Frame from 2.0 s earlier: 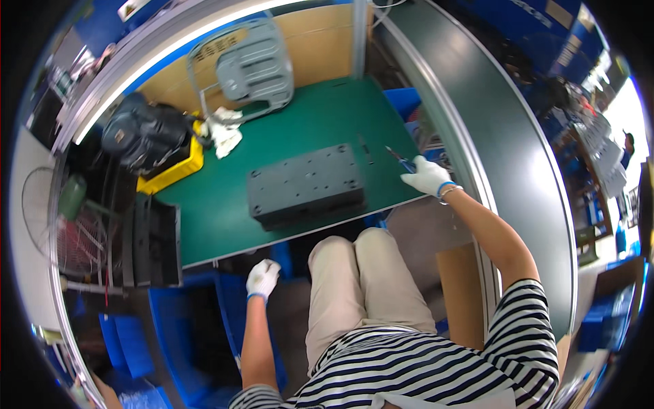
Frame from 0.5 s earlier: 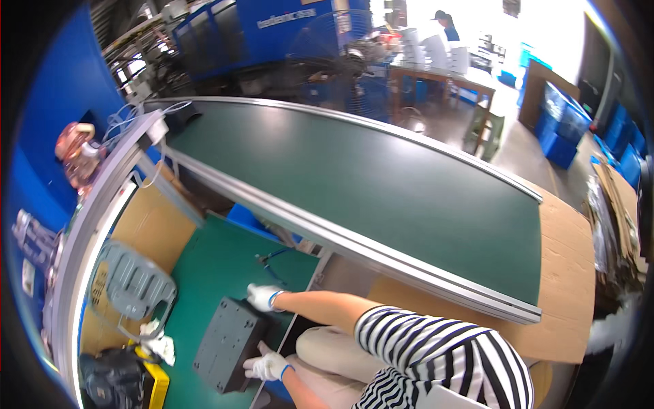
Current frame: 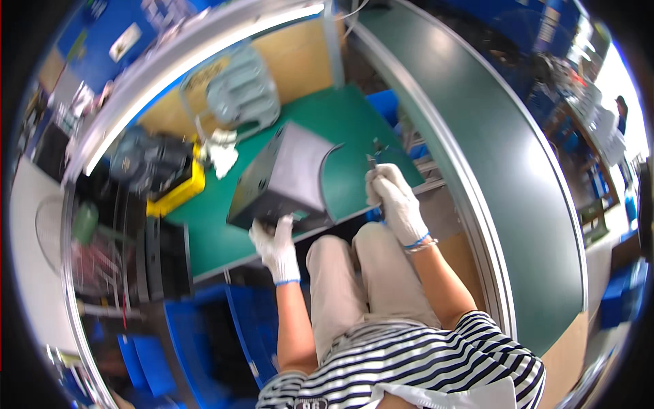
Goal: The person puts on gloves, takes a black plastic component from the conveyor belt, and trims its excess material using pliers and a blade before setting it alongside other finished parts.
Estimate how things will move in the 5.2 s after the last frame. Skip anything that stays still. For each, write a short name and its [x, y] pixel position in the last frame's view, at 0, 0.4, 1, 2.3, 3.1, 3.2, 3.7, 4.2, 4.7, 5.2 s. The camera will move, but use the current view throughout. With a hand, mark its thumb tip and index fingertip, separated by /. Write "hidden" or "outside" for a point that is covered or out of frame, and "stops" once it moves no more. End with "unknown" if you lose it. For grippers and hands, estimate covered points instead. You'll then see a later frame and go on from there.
black plastic housing: [284, 179] [304, 199] [308, 208] [214, 224] [203, 247] [210, 242] [301, 210] stops
slim metal trimming blade: [372, 166] [359, 228] [358, 229] [274, 244] [301, 224] [303, 222] [316, 207] stops
left hand: [284, 216]/[268, 217] [301, 238]/[287, 238] [305, 246]/[291, 238] [231, 255]/[216, 265] [187, 284]/[215, 279] [196, 277]/[223, 273] [279, 232]/[301, 233] stops
right hand: [376, 182]/[369, 181] [361, 230]/[359, 238] [362, 236]/[366, 246] [277, 252]/[286, 249] [308, 232]/[300, 230] [309, 227]/[304, 224] [325, 204]/[333, 199] [320, 206]/[328, 200] stops

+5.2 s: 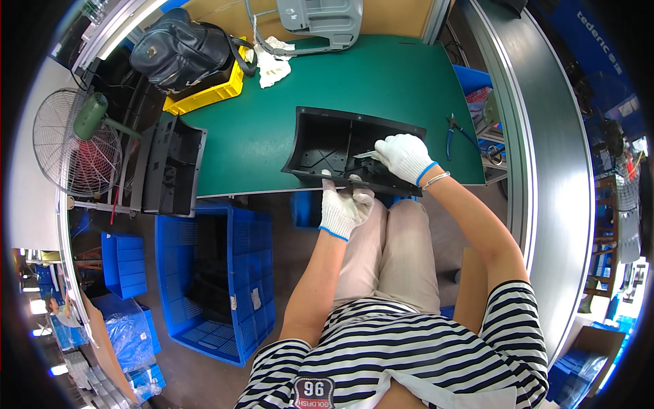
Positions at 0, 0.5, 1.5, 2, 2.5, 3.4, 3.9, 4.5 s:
slim metal trimming blade: [366, 154] [363, 142] [396, 149] [398, 146] [428, 142] [415, 189] [411, 190] [422, 187]
left hand: [323, 171]/[351, 175] [322, 172]/[351, 176] [352, 171]/[350, 164] [352, 151]/[351, 149] [293, 180]/[279, 188] [395, 194]/[385, 189] unknown
right hand: [376, 156]/[386, 153] [374, 152]/[387, 150] [395, 161]/[401, 162] [398, 157]/[402, 158] [420, 153]/[424, 152] [419, 192]/[412, 208] [413, 192]/[408, 210] [424, 187]/[413, 204]

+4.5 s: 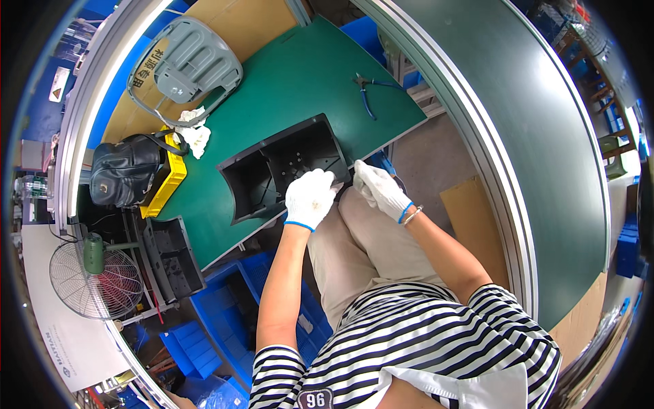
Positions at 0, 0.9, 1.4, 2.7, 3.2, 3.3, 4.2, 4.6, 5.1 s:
black plastic housing: [284, 171] [295, 240] [293, 262] [264, 179] [257, 187] [257, 184] [228, 214] [207, 258] [189, 252]
slim metal trimming blade: [352, 167] [328, 173] [328, 176] [323, 138] stops
left hand: [338, 185]/[330, 183] [320, 285]/[309, 269] [324, 307]/[315, 292] [315, 183]/[315, 184] [287, 257]/[289, 258] [293, 269]/[292, 272] [228, 310]/[252, 307] [225, 328]/[243, 307] [208, 331]/[196, 306]
right hand: [356, 165]/[358, 185] [344, 173]/[349, 166] [340, 180]/[347, 172] [342, 125]/[339, 116] [283, 185]/[289, 168] [289, 198]/[289, 178] [274, 208]/[255, 212] [242, 215]/[218, 232] [239, 209]/[216, 224]

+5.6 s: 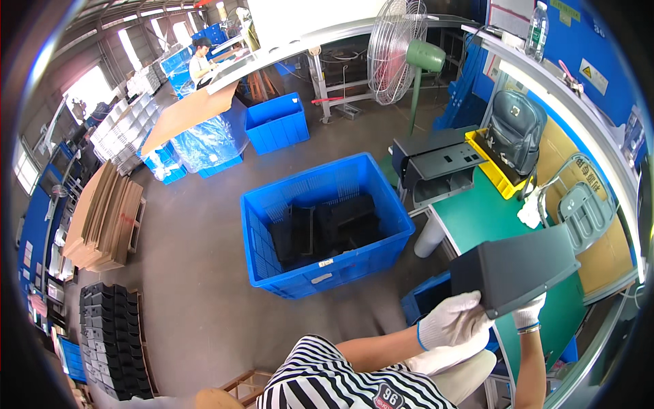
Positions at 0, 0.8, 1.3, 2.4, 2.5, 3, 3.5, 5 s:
black plastic housing: [514, 270] [475, 250] [501, 229] [463, 190] [455, 184] [460, 192] stops
left hand: [477, 297]/[493, 300] [450, 280]/[462, 285] [482, 304]/[483, 290] [461, 282]/[465, 277] [457, 279]/[460, 274] [460, 285]/[468, 274] stops
right hand: [535, 283]/[528, 272] [512, 264]/[504, 273] [522, 234]/[522, 240] [460, 194]/[461, 199] [451, 190]/[454, 195] [473, 190]/[473, 197] [509, 216]/[512, 200] [424, 244]/[417, 221]

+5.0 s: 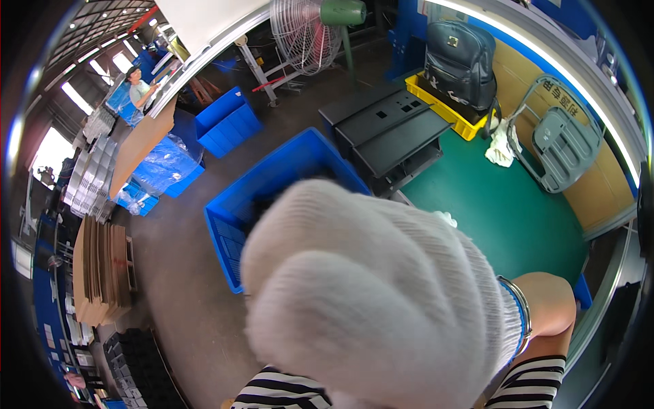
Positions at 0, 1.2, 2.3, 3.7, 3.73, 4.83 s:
left hand: [440, 245]/[446, 228] [438, 245]/[442, 225] [406, 232]/[399, 220] [443, 241]/[449, 229] [444, 243]/[451, 230] [443, 234]/[446, 228]
right hand: [227, 285]/[224, 254] [291, 382]/[305, 338] [430, 216]/[427, 212] [476, 179]/[463, 161] [476, 195]/[470, 184] [469, 275]/[486, 260]

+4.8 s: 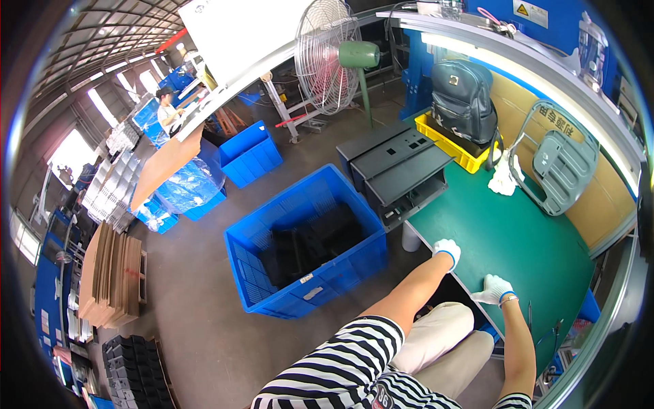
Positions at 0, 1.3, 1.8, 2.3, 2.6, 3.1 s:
slim metal trimming blade: [529, 314] [529, 314] [529, 314] [529, 314] [526, 318] [547, 303]
left hand: [447, 262]/[449, 256] [446, 260]/[448, 254] [440, 263]/[441, 251] [430, 265]/[434, 247] [435, 268]/[440, 248] [435, 267]/[440, 247]
right hand: [471, 298]/[489, 284] [468, 298]/[488, 283] [466, 299]/[469, 295] [461, 291]/[471, 285] [522, 326]/[531, 325] [540, 313]/[545, 315]

